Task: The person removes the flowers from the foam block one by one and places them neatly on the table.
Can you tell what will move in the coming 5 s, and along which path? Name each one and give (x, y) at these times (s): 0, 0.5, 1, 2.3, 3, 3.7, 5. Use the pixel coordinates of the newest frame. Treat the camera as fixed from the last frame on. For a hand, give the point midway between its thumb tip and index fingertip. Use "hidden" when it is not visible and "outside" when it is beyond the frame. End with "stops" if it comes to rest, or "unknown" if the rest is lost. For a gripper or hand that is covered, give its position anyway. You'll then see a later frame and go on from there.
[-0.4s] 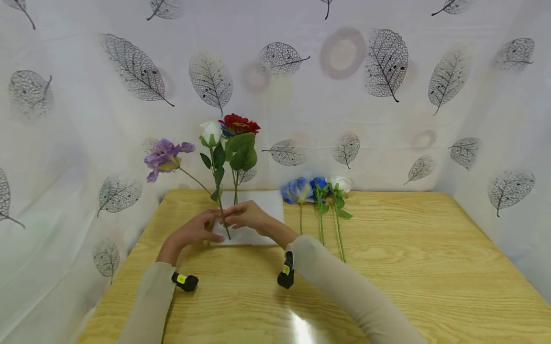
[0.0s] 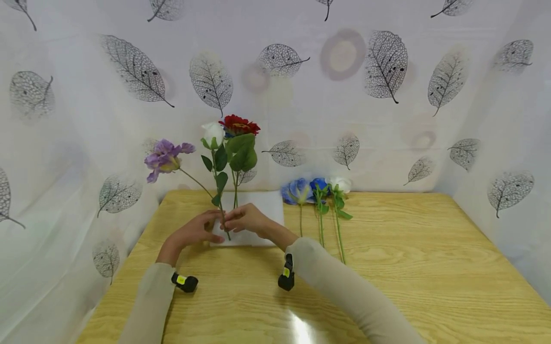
white rose with dark green leaves: (216, 172) (211, 175) (212, 175) (245, 166) (309, 161) (344, 161) (367, 196)
right hand: (222, 224) (220, 225) (220, 225) (251, 219) (298, 209) (336, 212) (370, 239)

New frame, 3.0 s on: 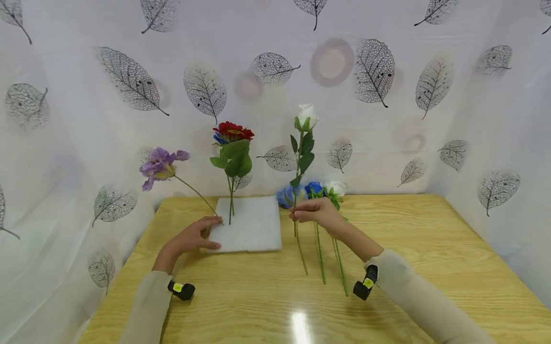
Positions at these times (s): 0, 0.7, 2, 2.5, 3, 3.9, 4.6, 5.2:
white rose with dark green leaves: (301, 164) (335, 164) (359, 197) (360, 204) (359, 209) (362, 214) (357, 217) (351, 219)
right hand: (293, 213) (330, 215) (365, 240) (367, 247) (366, 249) (368, 251) (366, 250) (358, 228)

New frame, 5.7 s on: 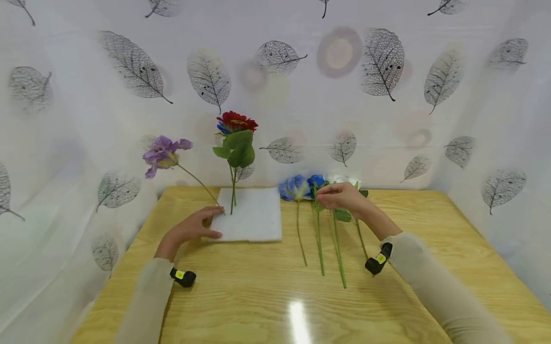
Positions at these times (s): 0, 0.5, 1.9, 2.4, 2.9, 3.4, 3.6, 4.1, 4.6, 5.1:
red flower with broad leaves: (238, 153) (238, 153) (238, 153) (237, 154) (235, 154) (234, 154) (233, 154) (240, 148) (257, 146) (283, 143)
right hand: (318, 196) (263, 184) (232, 189) (231, 189) (231, 189) (230, 189) (230, 187) (235, 184) (252, 182) (278, 181)

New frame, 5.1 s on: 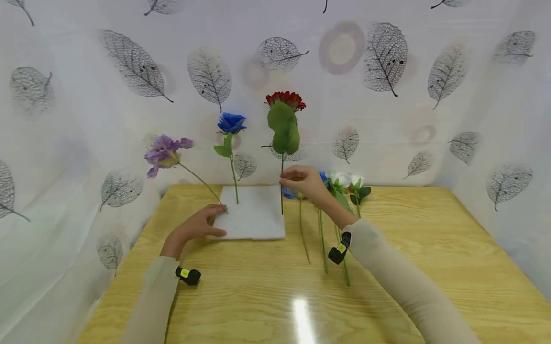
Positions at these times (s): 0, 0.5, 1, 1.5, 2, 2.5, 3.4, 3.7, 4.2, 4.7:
red flower with broad leaves: (284, 140) (315, 149) (353, 158) (375, 172) (384, 187) (390, 192) (385, 202) (384, 204) stops
right hand: (279, 180) (312, 187) (349, 195) (376, 207) (389, 220) (396, 222) (392, 229) (390, 230) stops

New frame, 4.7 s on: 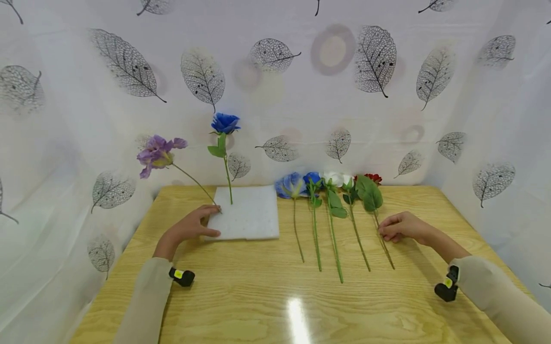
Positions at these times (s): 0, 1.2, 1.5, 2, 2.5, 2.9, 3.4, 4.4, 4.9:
purple flower: (173, 163) (173, 163) (173, 163) (173, 163) (173, 163) (173, 163) (177, 167) (195, 155) (194, 154)
right hand: (380, 231) (326, 199) (287, 195) (236, 191) (213, 193) (207, 193) (207, 197) (213, 191) (213, 192)

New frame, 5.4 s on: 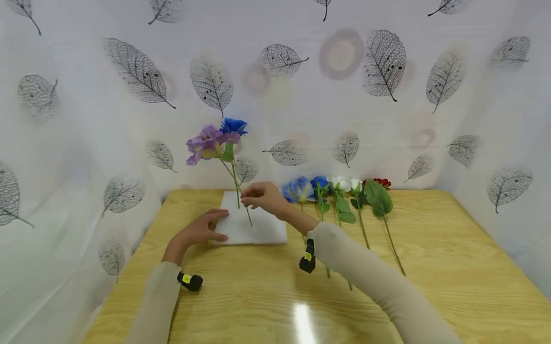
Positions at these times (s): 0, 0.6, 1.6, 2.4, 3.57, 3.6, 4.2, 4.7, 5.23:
purple flower: (221, 161) (267, 156) (338, 150) (386, 149) (415, 177) (415, 177) (415, 188) (405, 197) (401, 200)
right hand: (240, 199) (278, 199) (339, 191) (386, 190) (422, 207) (423, 208) (424, 220) (417, 227) (412, 230)

